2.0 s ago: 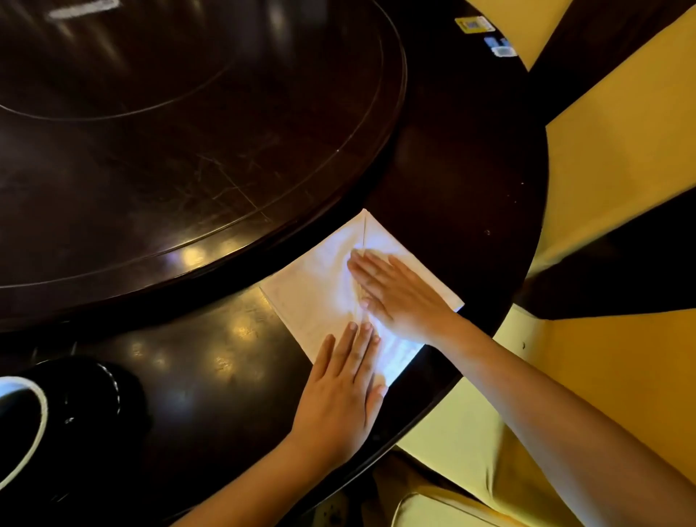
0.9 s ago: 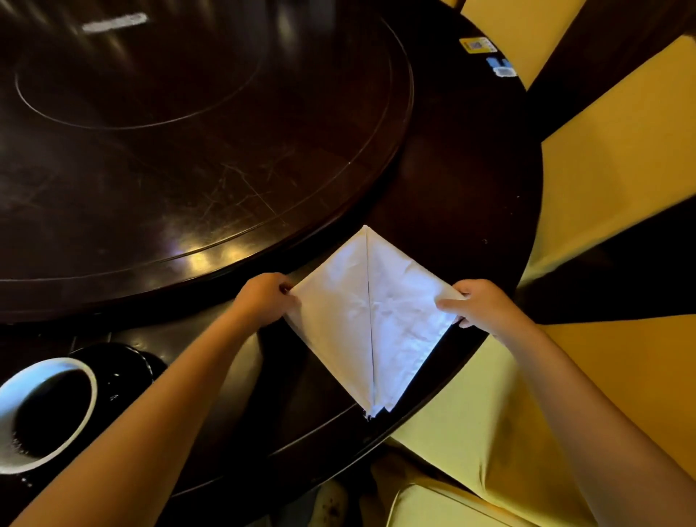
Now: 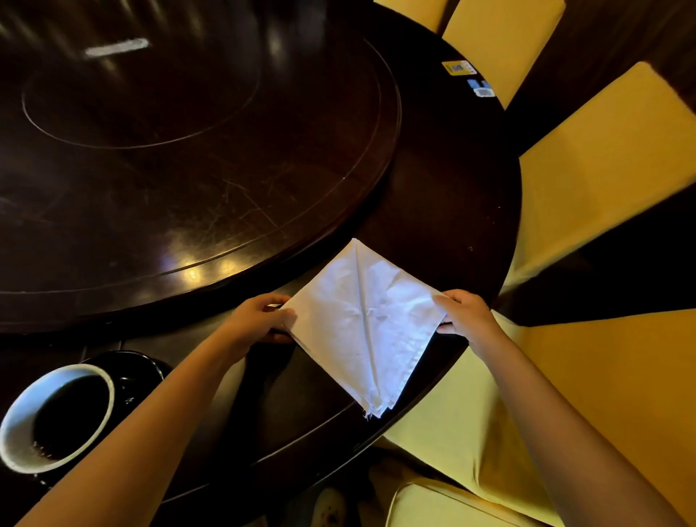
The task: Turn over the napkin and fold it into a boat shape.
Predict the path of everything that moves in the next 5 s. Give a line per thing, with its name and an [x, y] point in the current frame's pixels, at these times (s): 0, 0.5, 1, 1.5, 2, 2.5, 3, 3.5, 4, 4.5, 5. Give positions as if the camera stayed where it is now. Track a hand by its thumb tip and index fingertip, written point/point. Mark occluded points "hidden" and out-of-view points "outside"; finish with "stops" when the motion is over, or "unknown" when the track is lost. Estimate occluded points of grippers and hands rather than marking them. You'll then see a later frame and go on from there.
white cloth napkin: [365, 321] [365, 315] [374, 262] [366, 315] [355, 334] [353, 332] [354, 333] [353, 332] [344, 339] [352, 353] [333, 328]
left hand: [297, 315]/[297, 307] [293, 311]/[292, 291] [278, 254]/[286, 226] [275, 276]/[279, 277] [298, 320]/[295, 303] [348, 384]/[349, 371] [364, 396]/[363, 372] [365, 388]/[357, 384] [337, 389]/[334, 388] [331, 403]/[333, 392] [324, 383]/[317, 392]
right hand: [432, 298]/[433, 301] [431, 300]/[430, 289] [459, 258]/[457, 236] [437, 279]/[435, 282] [409, 315]/[421, 295] [366, 371]/[370, 368] [363, 381]/[366, 384] [429, 324]/[422, 302] [442, 347]/[435, 335] [435, 364]/[432, 369] [313, 261]/[306, 263]

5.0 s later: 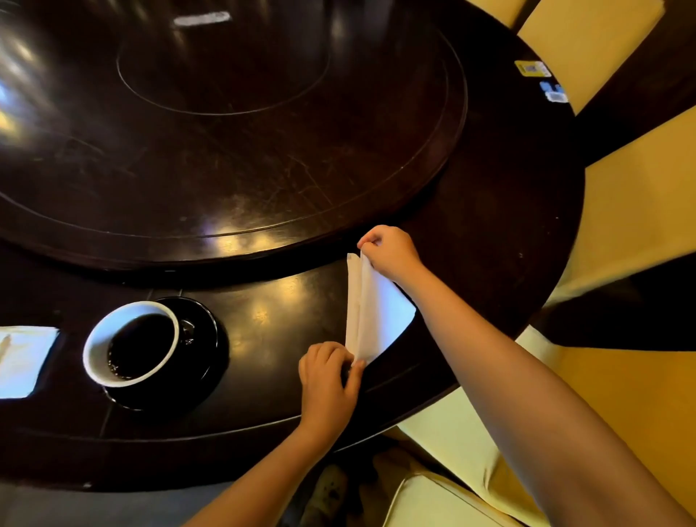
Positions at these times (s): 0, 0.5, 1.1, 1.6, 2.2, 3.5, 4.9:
white cloth napkin: [376, 310] [369, 310] [365, 319] [368, 302] [369, 305] [350, 324] [254, 340]
left hand: [363, 359]/[353, 367] [349, 345]/[345, 345] [355, 355]/[352, 362] [354, 353]/[352, 359] [356, 353]/[352, 360] [327, 338]/[321, 329] [249, 392]/[243, 389]
right hand: [366, 243]/[358, 244] [386, 259]/[379, 245] [344, 271]/[348, 243] [349, 316]/[349, 290] [383, 274]/[390, 282] [363, 314]/[364, 295] [259, 294]/[247, 297]

